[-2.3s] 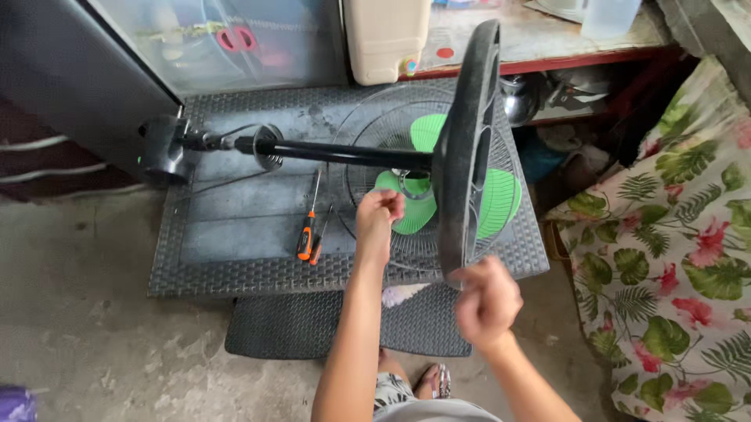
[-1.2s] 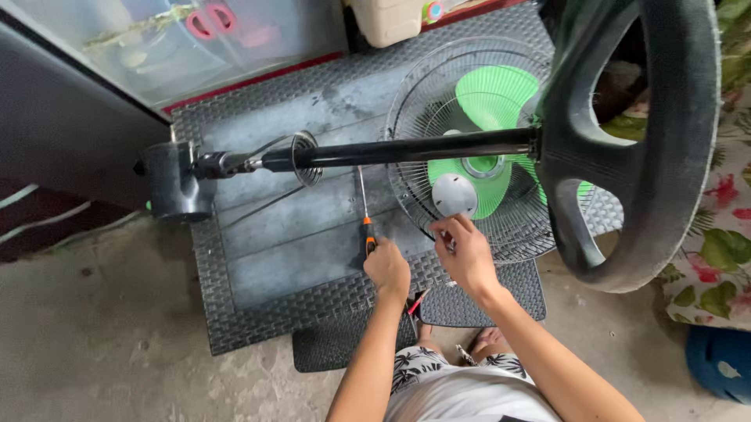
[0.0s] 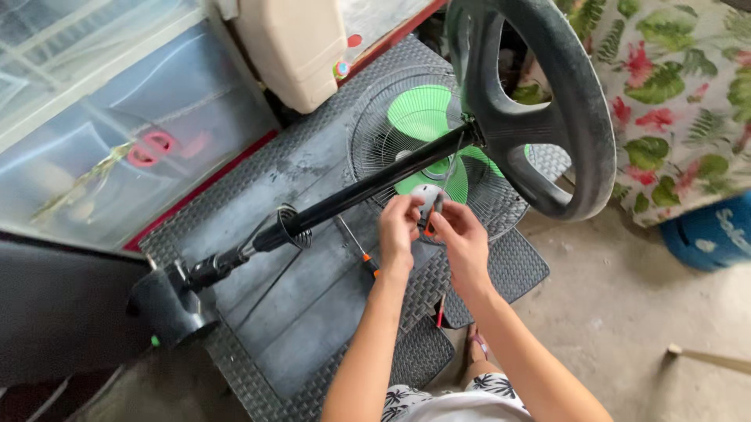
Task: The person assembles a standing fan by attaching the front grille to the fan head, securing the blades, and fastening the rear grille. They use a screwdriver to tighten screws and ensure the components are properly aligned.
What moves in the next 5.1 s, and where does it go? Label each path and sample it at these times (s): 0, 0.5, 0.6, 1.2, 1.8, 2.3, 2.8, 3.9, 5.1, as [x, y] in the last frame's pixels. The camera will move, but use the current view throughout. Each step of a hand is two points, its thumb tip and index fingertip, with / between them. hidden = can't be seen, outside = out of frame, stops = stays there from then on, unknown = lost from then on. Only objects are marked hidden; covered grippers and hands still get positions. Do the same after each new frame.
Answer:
small black and orange screwdriver: [432, 215] [425, 184] [427, 190] [425, 193] hidden hidden hidden hidden hidden
left hand: [406, 200]/[416, 203] [418, 166]/[413, 157] [424, 147]/[425, 139] [447, 115]/[460, 107] [453, 129]/[458, 125] [453, 132]/[460, 126] [457, 135]/[452, 141] [449, 135]/[445, 138] [451, 139]/[449, 140]
right hand: [436, 218]/[437, 204] [424, 198]/[427, 190] [424, 197]/[428, 189] [421, 198]/[426, 190] [424, 196]/[427, 188] [426, 194]/[428, 182] [425, 191]/[423, 184] [415, 187]/[411, 175] [413, 185]/[411, 174]

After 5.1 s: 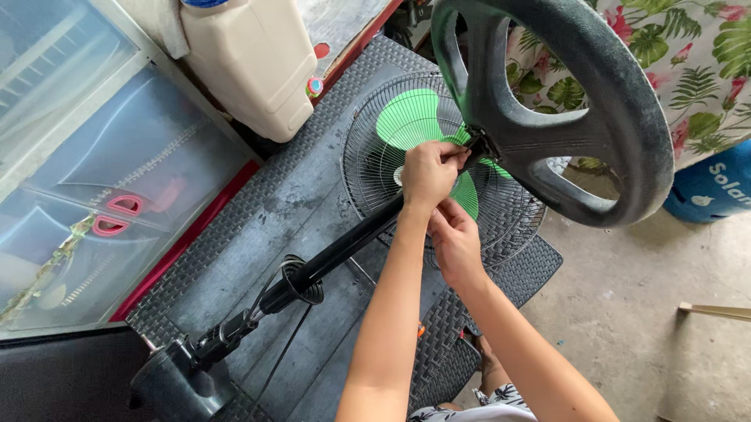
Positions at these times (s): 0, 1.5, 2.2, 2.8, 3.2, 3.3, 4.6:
small black and orange screwdriver: hidden hidden [439, 221] [447, 218] [442, 214] [448, 213] [422, 282]
left hand: [467, 151]/[463, 151] [475, 145]/[469, 145] [464, 146]/[465, 150] [472, 145]/[464, 148] [470, 147]/[469, 151] [471, 147]/[470, 150] [385, 291]/[389, 284]
right hand: [432, 209]/[426, 195] [444, 210]/[437, 203] [455, 210]/[445, 198] [450, 208]/[453, 199] [456, 209]/[448, 196] [457, 206]/[455, 196] [421, 293]/[426, 279]

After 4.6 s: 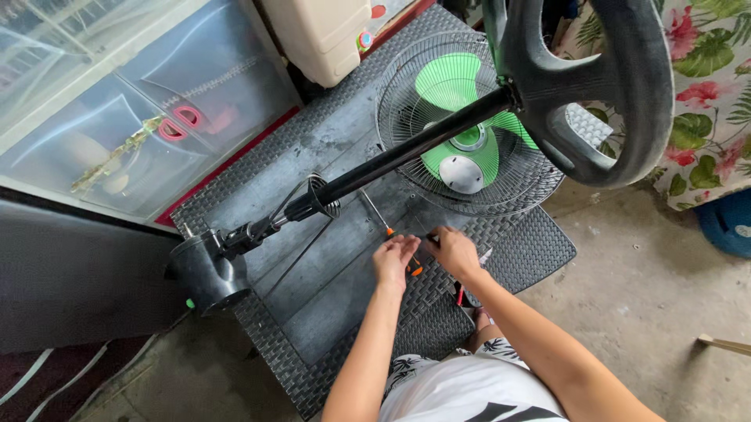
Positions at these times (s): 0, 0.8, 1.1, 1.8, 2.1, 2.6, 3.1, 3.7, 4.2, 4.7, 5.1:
small metal screw: hidden hidden hidden [662, 79] [585, 86] [580, 71] [572, 66] [571, 71] [573, 73] [580, 74] hidden
left hand: [395, 243]/[400, 238] [514, 219]/[509, 201] [575, 187]/[567, 174] [535, 119]/[528, 113] [520, 139]/[522, 138] [689, 82]/[686, 96] [663, 71]/[633, 79] [615, 86]/[587, 99] [622, 88]/[594, 93] [596, 88]/[584, 112] [599, 84]/[588, 107]
right hand: [427, 243]/[434, 233] [549, 236]/[546, 222] [637, 201]/[644, 189] [673, 82]/[674, 84] [591, 85]/[590, 82] [581, 69]/[586, 67] [578, 72]/[574, 62] [573, 71]/[576, 65] [581, 83]/[576, 67] [587, 76]/[584, 67] [593, 74]/[586, 64]

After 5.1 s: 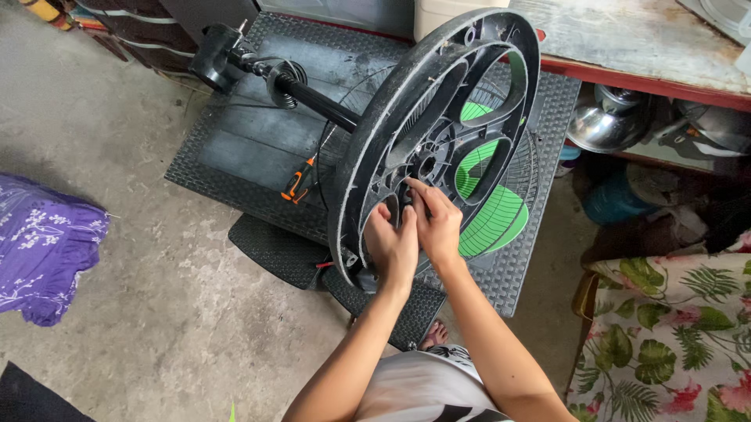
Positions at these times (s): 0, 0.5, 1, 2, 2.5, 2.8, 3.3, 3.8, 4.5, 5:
small black and orange screwdriver: [304, 192] [304, 192] [304, 192] [304, 192] [315, 190] [323, 189] [315, 197] [325, 193] [338, 188] [361, 211]
left hand: [412, 207]/[397, 216] [422, 252]/[416, 238] [280, 224]/[289, 226] [300, 189]/[300, 179] [283, 170]/[282, 165] [322, 142]/[334, 142] [352, 166]/[364, 165] [355, 171]/[367, 166] [311, 134]/[315, 136] [259, 99]/[272, 124]
right hand: [415, 196]/[412, 180] [418, 202]/[410, 179] [390, 236]/[375, 225] [286, 219]/[291, 211] [266, 177]/[278, 179] [302, 173]/[313, 176] [312, 179]/[320, 177] [309, 172]/[323, 170] [316, 177]/[324, 175] [330, 268]/[333, 268]

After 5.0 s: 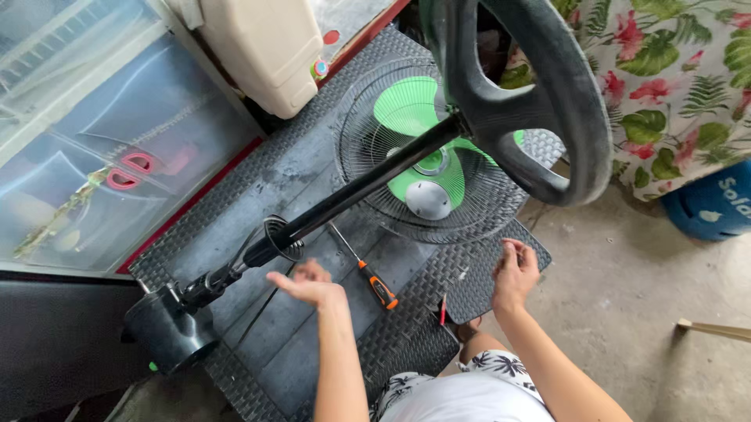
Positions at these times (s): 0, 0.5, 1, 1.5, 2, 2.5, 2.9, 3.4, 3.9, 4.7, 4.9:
black fan stand with round base and motor: [378, 177] [366, 182] [361, 169] [363, 169] [355, 169] [349, 180] [349, 180] [346, 198] stops
small black and orange screwdriver: [452, 201] [475, 193] [495, 186] [492, 181] [467, 196] [435, 215] [425, 184] [420, 193] stops
wire fan grilles with green blades: [427, 155] [427, 155] [405, 144] [402, 139] [395, 135] stops
left hand: [267, 276]/[302, 275] [227, 251]/[240, 250] [236, 287]/[252, 294] [247, 281]/[262, 278] [261, 270]/[277, 274] [355, 242]/[364, 247] [393, 174]/[386, 160] [397, 149]/[384, 128] stops
right hand: [508, 248]/[508, 245] [494, 216]/[512, 201] [486, 168]/[486, 151] [488, 151]/[487, 144] [493, 191]/[489, 185] [442, 202]/[436, 186] [427, 191]/[422, 183] [420, 191]/[416, 182] stops

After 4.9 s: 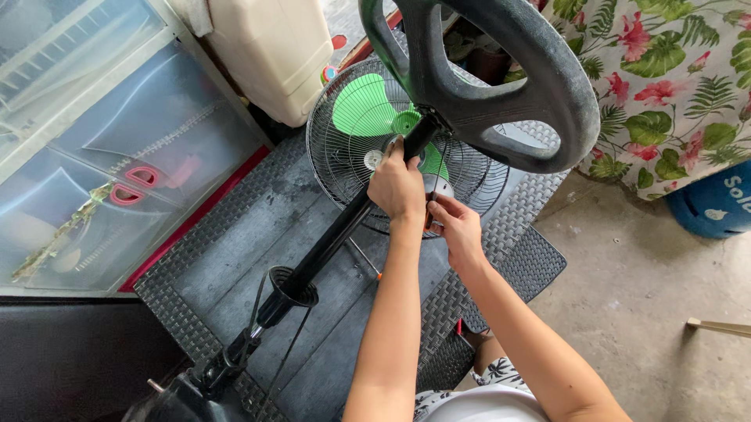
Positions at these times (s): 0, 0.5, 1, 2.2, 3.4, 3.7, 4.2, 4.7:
black fan stand with round base and motor: [359, 206] [357, 206] [360, 206] [359, 211] [356, 213] [358, 214] [374, 196] [374, 196]
small black and orange screwdriver: [431, 205] [426, 181] [428, 168] [427, 173] [423, 201] [428, 182] [414, 196] [406, 195]
left hand: [414, 157]/[399, 137] [415, 158]/[399, 138] [417, 161]/[401, 141] [417, 162]/[402, 144] [415, 163]/[400, 146] [418, 162]/[403, 143] [408, 205]/[398, 211] [397, 199]/[404, 204]
right hand: [432, 204]/[427, 196] [414, 197]/[410, 189] [413, 196]/[414, 189] [422, 184]/[416, 184] [442, 167]/[436, 165] [436, 169]/[436, 164] [446, 149]/[442, 157] [444, 143]/[438, 147]

